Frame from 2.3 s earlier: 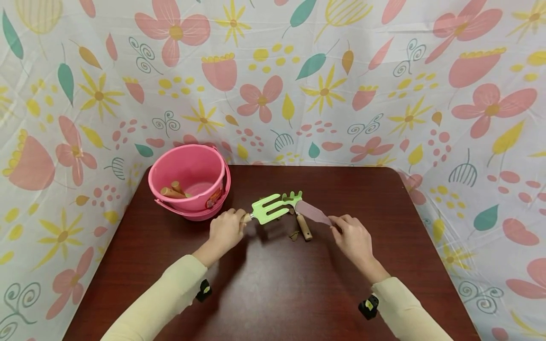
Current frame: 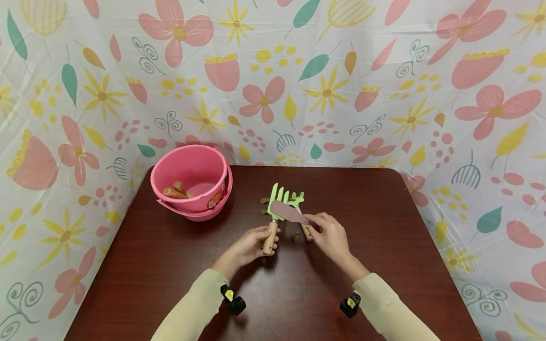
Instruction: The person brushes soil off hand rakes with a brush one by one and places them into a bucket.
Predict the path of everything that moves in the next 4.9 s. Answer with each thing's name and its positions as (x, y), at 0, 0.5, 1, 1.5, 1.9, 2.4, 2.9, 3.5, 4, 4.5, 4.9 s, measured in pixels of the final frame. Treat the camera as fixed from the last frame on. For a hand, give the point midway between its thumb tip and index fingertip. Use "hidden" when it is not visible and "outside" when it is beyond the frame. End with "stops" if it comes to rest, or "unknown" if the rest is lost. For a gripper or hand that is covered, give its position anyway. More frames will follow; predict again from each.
green garden fork with wooden handle: (275, 218) (276, 221) (276, 222) (278, 222) (279, 223) (279, 224) (275, 222) (270, 221) (267, 213) (264, 208) (258, 206)
pink brush: (296, 216) (290, 218) (292, 217) (296, 212) (298, 208) (303, 201) (310, 197) (317, 200) (322, 201) (325, 205) (328, 204)
left hand: (284, 231) (286, 231) (285, 233) (286, 235) (286, 237) (286, 238) (283, 237) (272, 234) (268, 224) (260, 215) (252, 209)
right hand: (314, 222) (310, 223) (311, 223) (315, 218) (318, 215) (323, 208) (329, 205) (337, 209) (343, 210) (346, 212) (349, 212)

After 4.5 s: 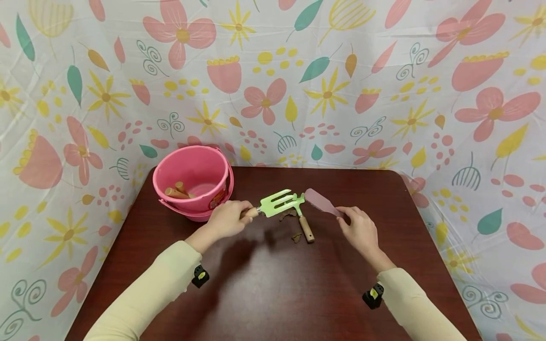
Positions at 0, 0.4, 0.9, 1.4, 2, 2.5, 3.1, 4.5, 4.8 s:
green garden fork with wooden handle: (264, 208) (259, 206) (237, 188) (213, 176) (191, 169) (184, 172) (192, 173) (197, 189) (194, 191)
pink brush: (325, 206) (328, 205) (333, 204) (335, 204) (335, 206) (336, 207) (336, 208) stops
left hand: (261, 215) (253, 209) (231, 192) (208, 182) (186, 174) (180, 179) (192, 174) (200, 188) (200, 191)
right hand: (346, 213) (349, 213) (355, 213) (358, 213) (358, 215) (359, 215) (358, 217) stops

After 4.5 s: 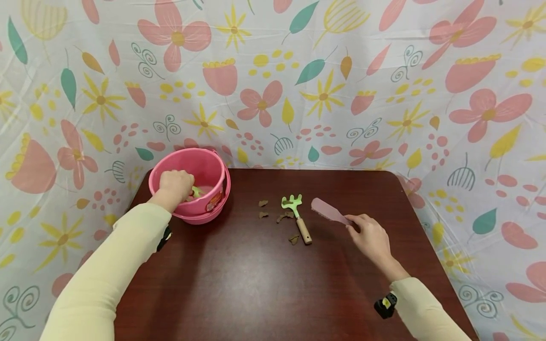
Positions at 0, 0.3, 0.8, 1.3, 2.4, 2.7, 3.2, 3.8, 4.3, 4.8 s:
pink brush: (333, 213) (333, 214) (333, 214) (335, 212) (342, 211) (344, 211) (345, 210) (345, 213) (349, 215) (348, 217)
left hand: (196, 191) (196, 194) (191, 186) (209, 179) (252, 186) (258, 191) (273, 203) (286, 215) (300, 220) (308, 223)
right hand: (355, 222) (356, 222) (355, 222) (358, 222) (364, 220) (365, 221) (367, 221) (368, 224) stops

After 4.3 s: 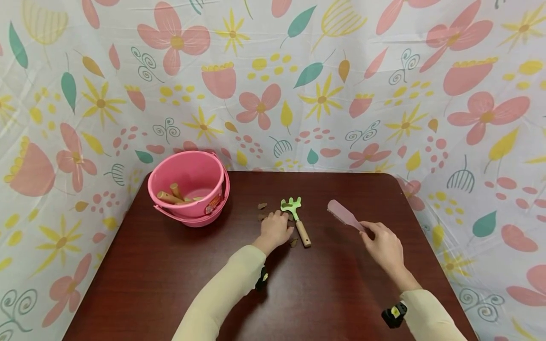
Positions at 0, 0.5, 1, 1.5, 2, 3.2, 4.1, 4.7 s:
small green hand rake with wooden handle: (297, 220) (297, 220) (296, 218) (296, 217) (298, 216) (292, 216) (288, 215) (275, 216)
pink brush: (348, 218) (347, 220) (349, 222) (353, 224) (351, 224) (345, 227) (340, 224) (333, 219)
left hand: (299, 223) (307, 226) (310, 227) (311, 231) (305, 229) (294, 222) (289, 224) (274, 226)
right hand: (369, 229) (369, 230) (371, 233) (375, 235) (373, 235) (368, 238) (362, 234) (355, 230)

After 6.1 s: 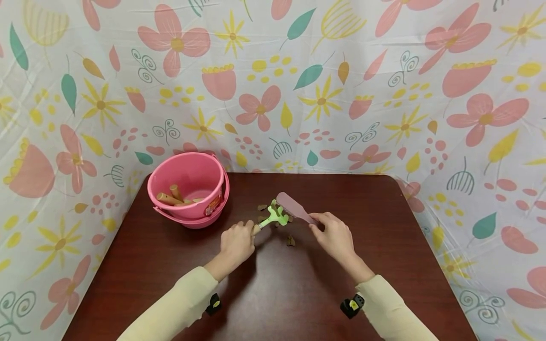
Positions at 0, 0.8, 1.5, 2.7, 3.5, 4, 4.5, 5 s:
left hand: (259, 235) (267, 231) (271, 229) (269, 228) (264, 224) (266, 226) (270, 228) (264, 224)
right hand: (318, 221) (310, 220) (311, 218) (309, 227) (314, 231) (310, 223) (309, 219) (309, 224)

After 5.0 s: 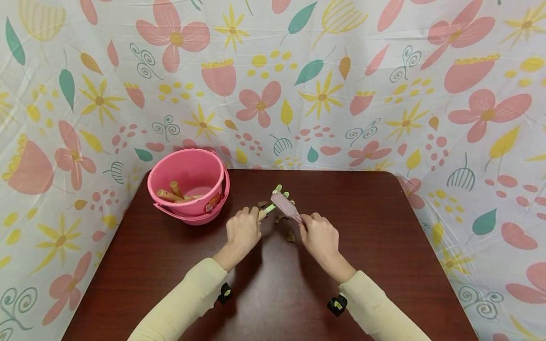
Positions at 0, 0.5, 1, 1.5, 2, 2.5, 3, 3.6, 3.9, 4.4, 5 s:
small green hand rake with wooden handle: (268, 209) (266, 208) (270, 213) (272, 213) (266, 210) (262, 203) (261, 204) (266, 209) (265, 208) (262, 205) (258, 205)
pink brush: (289, 209) (292, 213) (289, 203) (287, 202) (288, 209) (292, 215) (292, 214) (285, 204) (287, 209) (292, 216) (302, 217)
right hand: (310, 221) (313, 224) (309, 215) (307, 215) (308, 221) (313, 227) (313, 226) (305, 216) (307, 220) (314, 226) (323, 228)

